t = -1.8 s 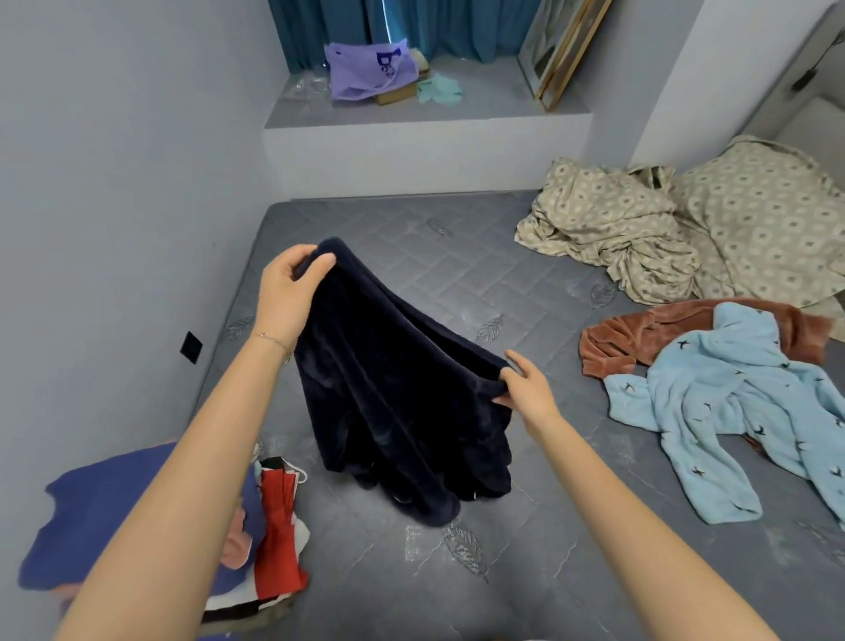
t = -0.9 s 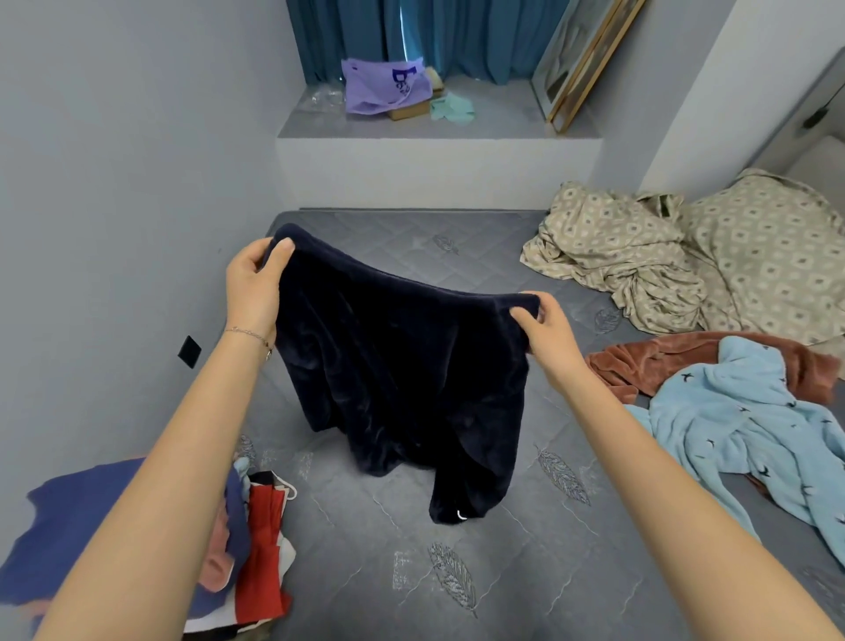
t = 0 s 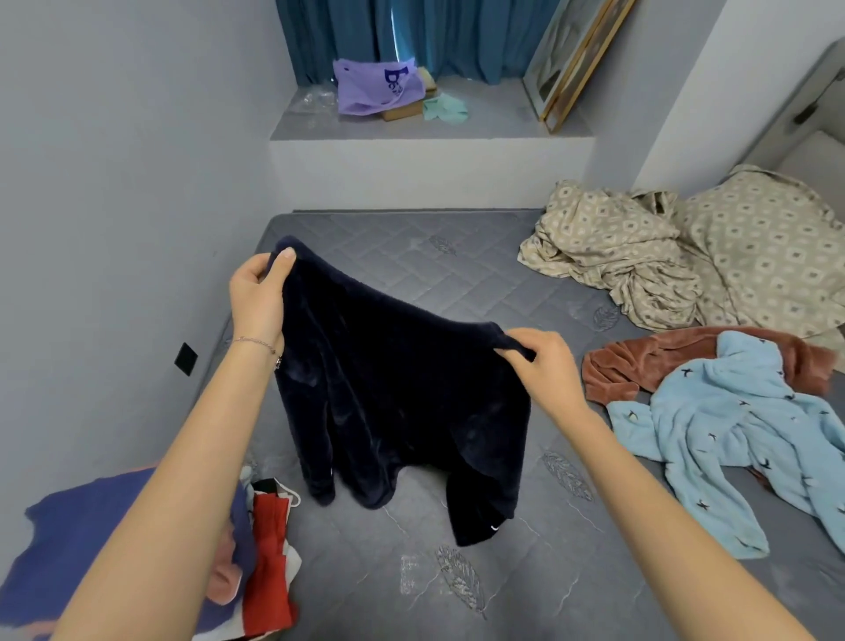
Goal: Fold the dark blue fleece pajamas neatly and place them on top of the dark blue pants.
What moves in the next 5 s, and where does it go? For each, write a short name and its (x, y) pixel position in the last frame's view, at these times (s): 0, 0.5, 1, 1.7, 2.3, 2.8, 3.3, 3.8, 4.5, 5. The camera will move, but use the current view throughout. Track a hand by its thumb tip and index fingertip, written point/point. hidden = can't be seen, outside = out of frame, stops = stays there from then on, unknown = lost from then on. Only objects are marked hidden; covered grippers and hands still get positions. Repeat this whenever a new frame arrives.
dark blue fleece pajama top: (403, 390) (422, 508) hidden (492, 475) (471, 476) (471, 476) (438, 476) (445, 478) (444, 477) (438, 480)
left hand: (292, 249)/(294, 269) (273, 277)/(266, 302) (352, 361)/(311, 450) (423, 352)/(417, 361) (423, 431)/(414, 409) (379, 514)/(346, 491) (346, 533)/(347, 516) (339, 519)/(346, 514) (334, 508)/(332, 508) (355, 488)/(363, 496)
right hand: (498, 346)/(501, 357) (588, 325)/(579, 350) outside (561, 373)/(555, 370) (490, 437)/(505, 411) (426, 492)/(429, 463) (388, 476)/(389, 474) (371, 481)/(369, 479) (385, 484)/(391, 479) (366, 496)/(364, 487)

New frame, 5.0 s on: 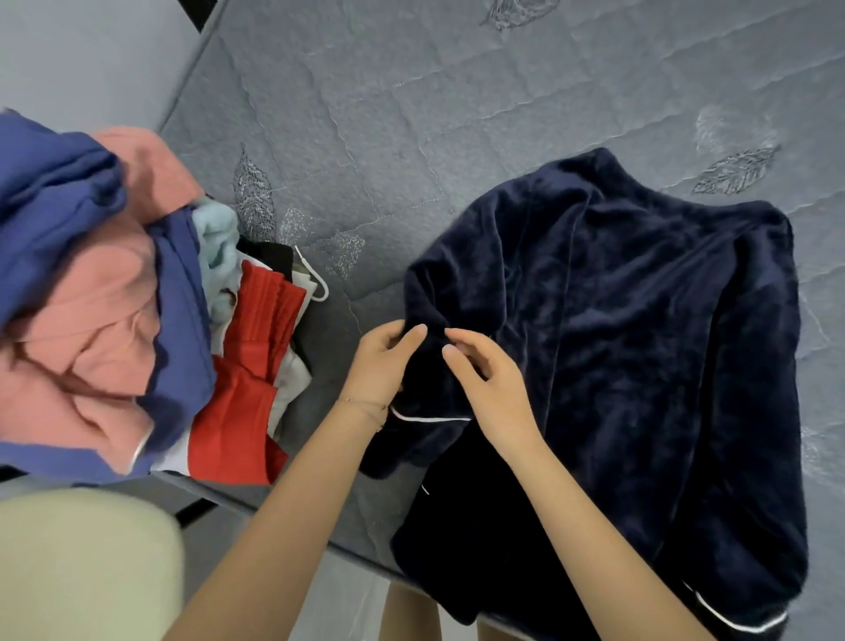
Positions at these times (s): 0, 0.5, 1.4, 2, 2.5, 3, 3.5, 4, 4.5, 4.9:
dark blue fleece pajama top: (621, 397) (647, 392) (669, 392) (659, 378) (634, 381) (600, 399) (621, 393) (629, 405) (531, 421) (531, 421)
left hand: (425, 325)/(432, 341) (476, 291)/(506, 295) (624, 245)/(594, 241) (596, 212)/(569, 209) (625, 303)/(633, 268) (493, 266)/(494, 262) (501, 274)/(507, 279) (499, 266)/(482, 239) (634, 336)/(644, 291) (712, 423)/(728, 379)
right hand: (443, 350)/(442, 329) (510, 357)/(520, 317) (736, 330)/(733, 327) (795, 289)/(807, 289) (706, 305)/(731, 281) (571, 237)/(581, 213) (517, 188)/(524, 191) (557, 183)/(572, 172) (657, 350)/(702, 322) (791, 478)/(840, 477)

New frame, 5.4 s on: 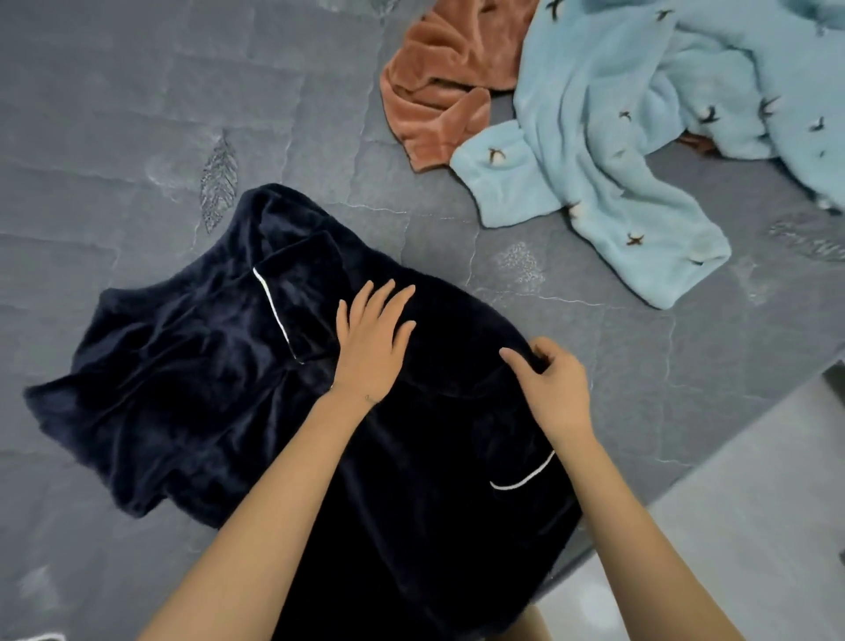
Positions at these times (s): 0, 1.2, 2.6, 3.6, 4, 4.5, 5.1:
dark blue fleece pajama top: (383, 436) (347, 420) (316, 399) (380, 392) (336, 416) (333, 429) (333, 429)
left hand: (407, 318)/(408, 282) (474, 208)/(499, 190) (648, 304)/(634, 278) (354, 230)/(349, 210) (103, 377)/(96, 363) (169, 409)/(128, 384) (292, 491)/(255, 455)
right hand: (501, 349)/(523, 370) (615, 263)/(620, 264) (696, 267)/(697, 275) (466, 242)/(496, 202) (300, 306)/(304, 263) (275, 346)/(281, 294) (346, 448)/(351, 382)

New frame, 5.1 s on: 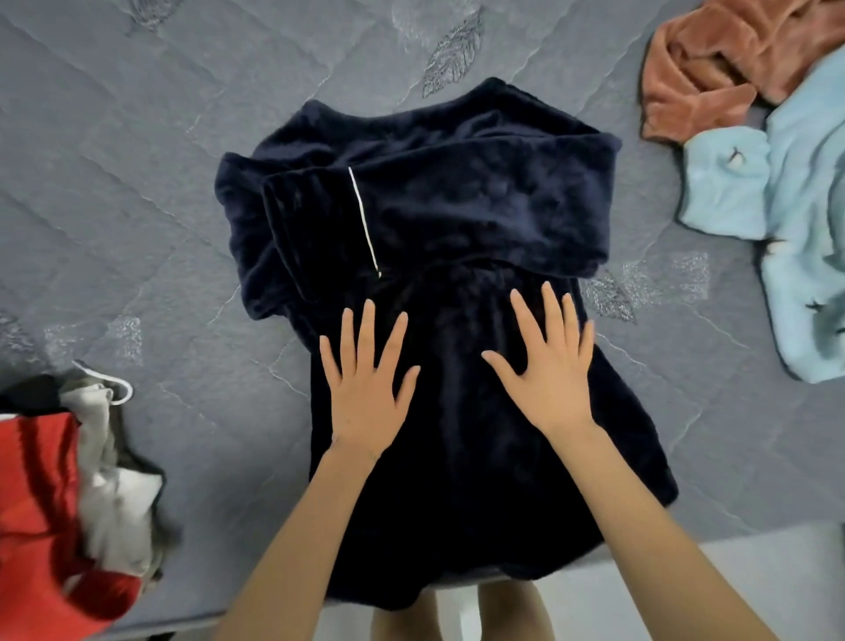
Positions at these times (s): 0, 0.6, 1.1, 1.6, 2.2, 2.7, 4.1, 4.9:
dark blue fleece pajama top: (449, 344) (449, 338) (453, 357) (451, 352) (433, 265) (418, 201) (426, 218) (396, 232)
left hand: (412, 363)/(396, 315) (351, 504)/(333, 479) (294, 557)/(282, 544) (325, 582)/(317, 569) (222, 270)/(212, 268) (174, 95)/(177, 113) (353, 119)/(352, 119) (523, 232)/(516, 186)
right hand: (486, 349)/(516, 294) (594, 441)/(610, 437) (623, 482)/(627, 486) (607, 516)/(615, 499) (596, 220)/(581, 220) (599, 34)/(582, 49) (610, 94)/(605, 104) (598, 129)/(592, 164)

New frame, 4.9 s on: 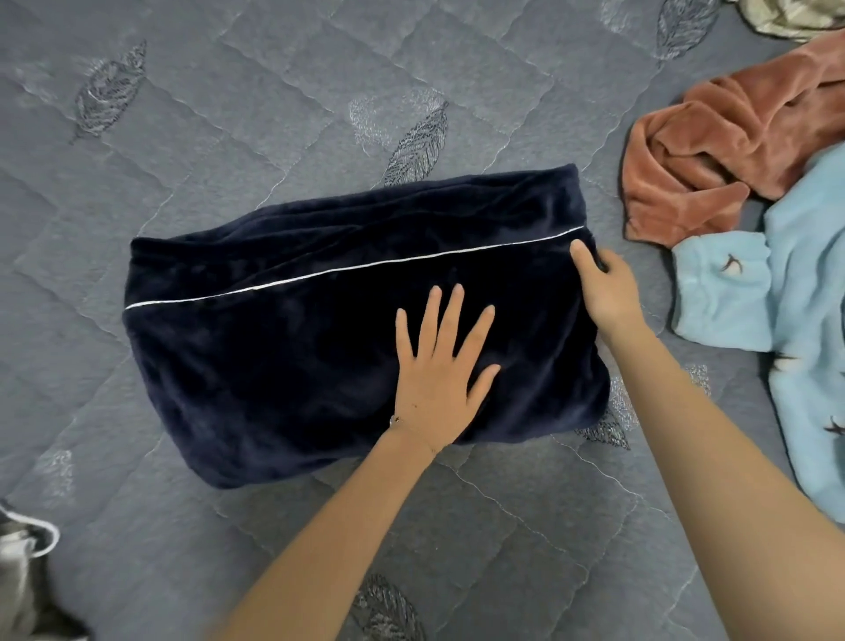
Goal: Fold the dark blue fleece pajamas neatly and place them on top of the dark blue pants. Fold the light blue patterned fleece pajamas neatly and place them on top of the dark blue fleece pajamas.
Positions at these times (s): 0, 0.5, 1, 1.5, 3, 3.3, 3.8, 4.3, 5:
dark blue fleece pajama top: (363, 330) (364, 315) (284, 344) (260, 347) (292, 396) (333, 457) (322, 471) (237, 602) (242, 563)
left hand: (491, 362)/(482, 309) (388, 358)/(395, 312) (226, 376)/(202, 350) (115, 423)/(91, 391) (148, 449)/(146, 436) (164, 494)/(165, 477) (148, 546)/(171, 503) outside outside/(137, 611)
right hand: (574, 241)/(570, 271) (452, 236)/(449, 198) (215, 348)/(201, 284) (197, 376)/(212, 301) (332, 425)/(362, 379) (370, 541)/(419, 473) (318, 517)/(361, 439) outside/(244, 624) outside/(178, 617)

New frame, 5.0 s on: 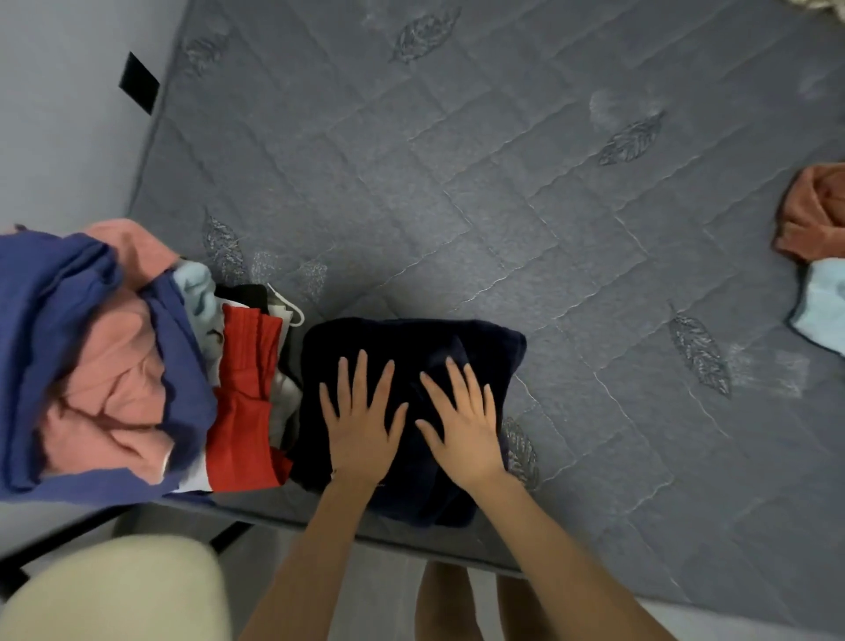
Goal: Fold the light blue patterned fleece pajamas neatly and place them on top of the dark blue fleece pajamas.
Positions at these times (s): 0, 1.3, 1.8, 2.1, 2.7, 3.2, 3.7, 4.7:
light blue patterned fleece pajama top: (824, 307) (824, 307) outside outside outside outside (804, 418) (722, 398)
left hand: (401, 404)/(387, 367) outside outside outside outside (753, 379)/(734, 392) (646, 301)/(623, 327) (609, 322)/(572, 299)
right hand: (421, 416)/(425, 372) outside outside outside outside outside (547, 444)/(543, 422) (671, 338)/(720, 299)

